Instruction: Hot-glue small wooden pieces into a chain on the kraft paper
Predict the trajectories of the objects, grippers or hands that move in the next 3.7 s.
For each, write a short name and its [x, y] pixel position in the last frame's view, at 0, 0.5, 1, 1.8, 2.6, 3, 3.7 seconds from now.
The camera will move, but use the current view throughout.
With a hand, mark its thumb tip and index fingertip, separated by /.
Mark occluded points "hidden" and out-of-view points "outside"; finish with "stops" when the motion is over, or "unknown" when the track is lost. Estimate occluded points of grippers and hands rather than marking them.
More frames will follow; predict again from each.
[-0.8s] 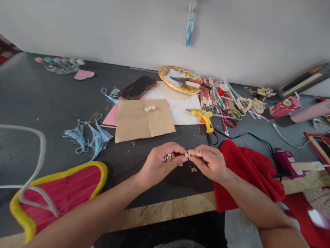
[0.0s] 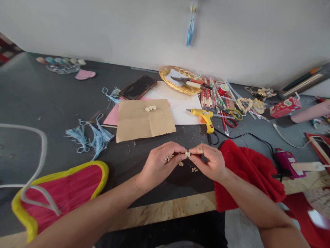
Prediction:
yellow hot glue gun: [204, 116] [204, 116] [204, 116] [204, 116] [206, 118] [237, 108] [205, 146]
small cluster of glued wooden pieces: [188, 154] [187, 154] [187, 158] [187, 151] [183, 147] [181, 145] [171, 135]
left hand: [186, 154]/[187, 156] [186, 156]/[188, 157] [189, 157]/[185, 162] [187, 152]/[187, 153] [183, 150]/[182, 149] [181, 148]/[181, 148] [172, 137]/[174, 136]
right hand: [191, 156]/[189, 154] [190, 156]/[188, 156] [189, 161]/[185, 154] [215, 132]/[214, 128] [211, 124]/[213, 120] [233, 125]/[229, 120] [210, 154]/[203, 144]

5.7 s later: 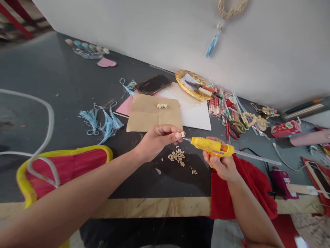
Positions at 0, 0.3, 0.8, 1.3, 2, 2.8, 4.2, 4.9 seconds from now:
yellow hot glue gun: [213, 147] [218, 133] [215, 128] [218, 127] stops
small cluster of glued wooden pieces: [183, 134] [179, 127] [183, 133] [184, 135] [189, 146] [193, 157] stops
left hand: [183, 135]/[184, 135] [178, 129]/[178, 131] [184, 135]/[183, 135] [185, 137]/[183, 136] [189, 147]/[188, 147] [196, 159]/[193, 160] [196, 157]/[192, 163] [195, 162]/[193, 165]
right hand: [211, 157]/[204, 150] [213, 141]/[210, 135] [221, 130]/[220, 126] [219, 158]/[218, 161] [206, 155]/[206, 157] [195, 161]/[194, 161] [194, 164]/[194, 157] [198, 164]/[193, 157]

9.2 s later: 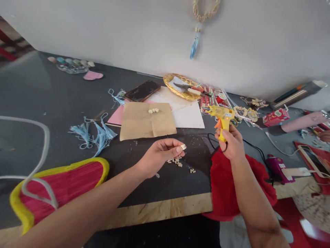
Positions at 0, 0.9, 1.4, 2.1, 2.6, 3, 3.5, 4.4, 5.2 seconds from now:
yellow hot glue gun: [223, 117] [207, 139] [207, 139] [207, 139] [207, 132] [201, 122] stops
small cluster of glued wooden pieces: [184, 147] [176, 136] [176, 137] [176, 136] [172, 131] [174, 132] [175, 134] [188, 155] [189, 157]
left hand: [183, 149]/[184, 150] [177, 138]/[177, 140] [177, 139]/[178, 140] [177, 138]/[177, 139] [175, 134]/[174, 135] [176, 135]/[175, 137] [178, 137]/[177, 137] [190, 157]/[190, 158] [190, 158]/[190, 159]
right hand: [221, 131]/[219, 125] [211, 151]/[204, 156] [211, 152]/[207, 158] [211, 150]/[208, 158] [211, 137]/[205, 134] [212, 127]/[209, 123] [193, 175]/[191, 171] [194, 158]/[192, 158] [191, 162]/[191, 154]

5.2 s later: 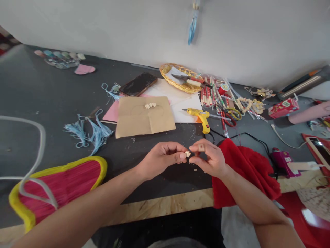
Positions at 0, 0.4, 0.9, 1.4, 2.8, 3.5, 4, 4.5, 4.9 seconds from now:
small cluster of glued wooden pieces: [188, 154] [188, 157] [189, 162] [189, 160] [190, 158] [188, 156] [187, 157] [186, 153] [186, 153]
left hand: [189, 155]/[189, 157] [190, 159]/[188, 160] [190, 162]/[189, 166] [190, 161]/[188, 166] [192, 160]/[189, 165] [190, 158]/[188, 161] [190, 160]/[186, 161] [185, 155]/[184, 154] [184, 156]/[182, 153]
right hand: [191, 160]/[189, 151] [189, 159]/[188, 157] [190, 165]/[189, 158] [191, 163]/[186, 156] [189, 162]/[186, 158] [189, 159]/[186, 153] [189, 159]/[184, 156] [189, 159]/[187, 150] [189, 157]/[185, 151]

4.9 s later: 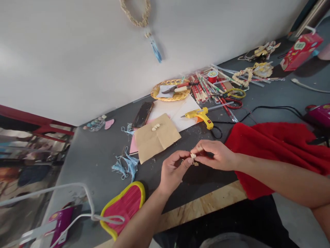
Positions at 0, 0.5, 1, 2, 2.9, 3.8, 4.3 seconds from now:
right hand: [196, 160]/[191, 156] [195, 158]/[193, 156] [196, 158]/[192, 155] [195, 161]/[195, 159] [197, 162]/[193, 157] [198, 158]/[197, 159] [197, 164]/[192, 157]

